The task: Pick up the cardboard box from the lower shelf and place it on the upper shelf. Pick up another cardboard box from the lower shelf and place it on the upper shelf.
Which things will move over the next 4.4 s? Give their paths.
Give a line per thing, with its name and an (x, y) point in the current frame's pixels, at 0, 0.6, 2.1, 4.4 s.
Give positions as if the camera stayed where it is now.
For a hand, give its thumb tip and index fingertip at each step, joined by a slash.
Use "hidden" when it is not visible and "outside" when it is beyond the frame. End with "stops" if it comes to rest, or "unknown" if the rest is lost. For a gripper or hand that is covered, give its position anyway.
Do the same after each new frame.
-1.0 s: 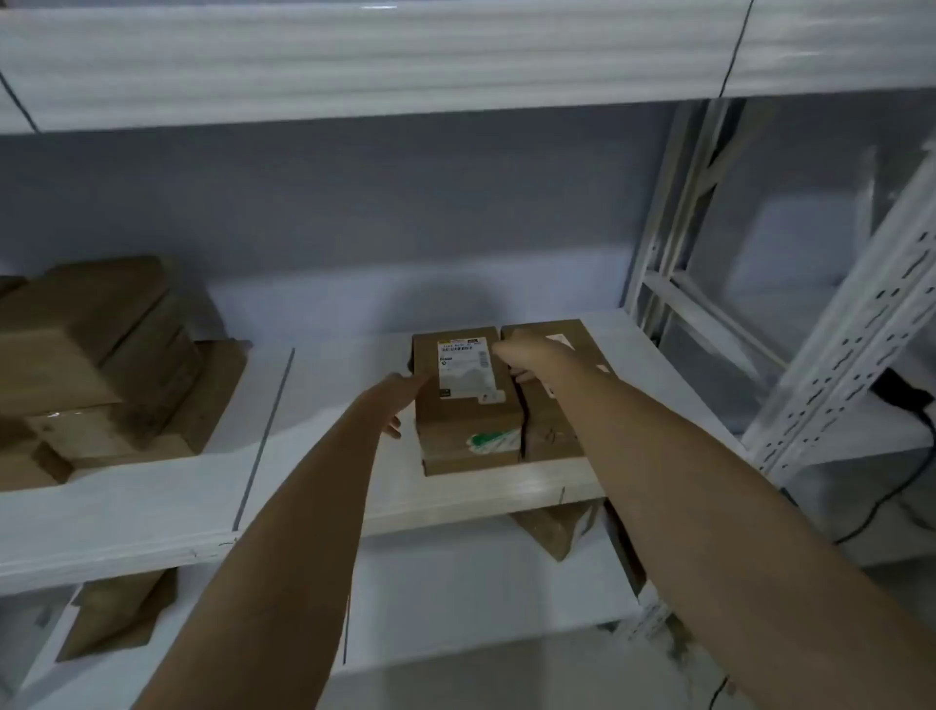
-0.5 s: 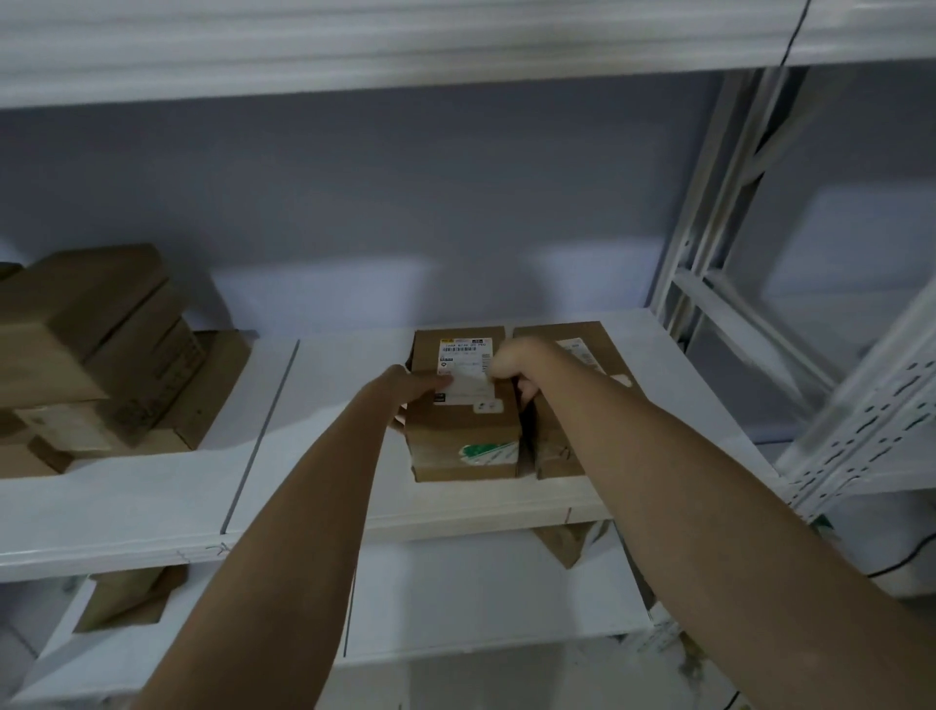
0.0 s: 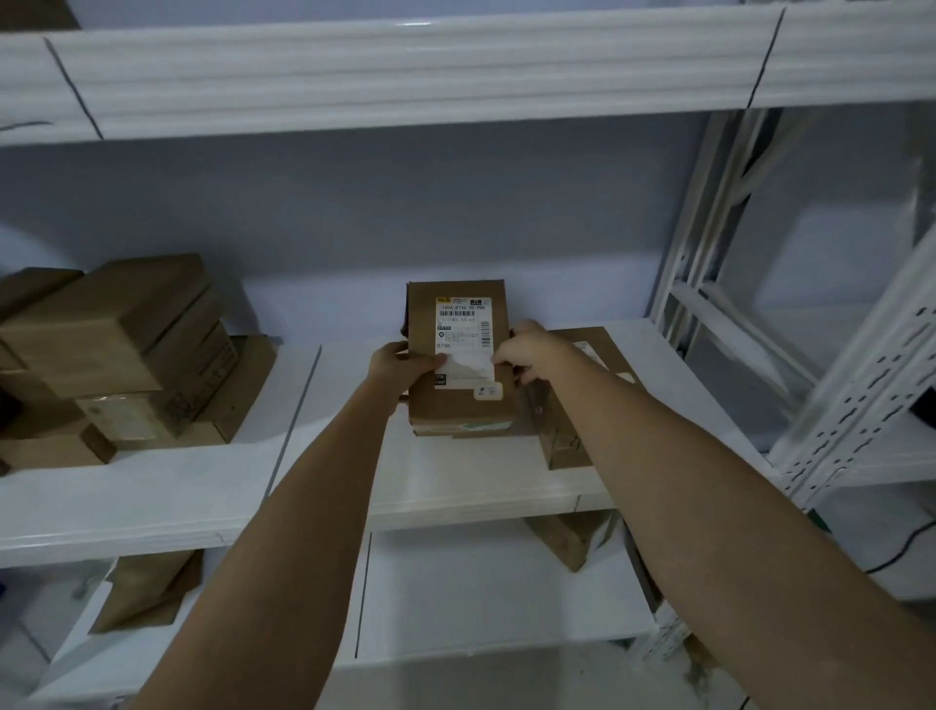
cardboard box with white label and green tape: (459, 356) (323, 412) hidden hidden
left hand: (448, 358)/(421, 348) (298, 426)/(274, 400) unknown
right hand: (491, 364)/(494, 348) (369, 427)/(379, 390) unknown

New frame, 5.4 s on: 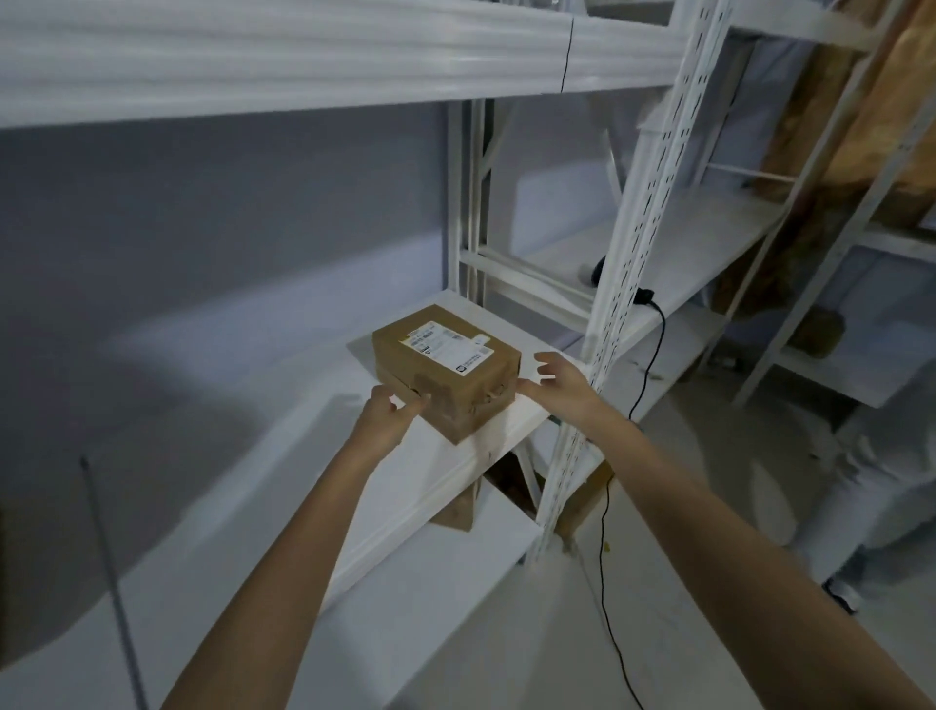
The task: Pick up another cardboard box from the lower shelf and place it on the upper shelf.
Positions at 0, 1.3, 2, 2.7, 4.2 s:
plain cardboard box with white label: (446, 369) (427, 328) (270, 442) hidden hidden
left hand: (426, 392)/(396, 389) (459, 363)/(391, 332) (338, 507)/(193, 483) unknown
right hand: (510, 379)/(532, 358) (490, 351)/(464, 313) (379, 459)/(345, 392) unknown

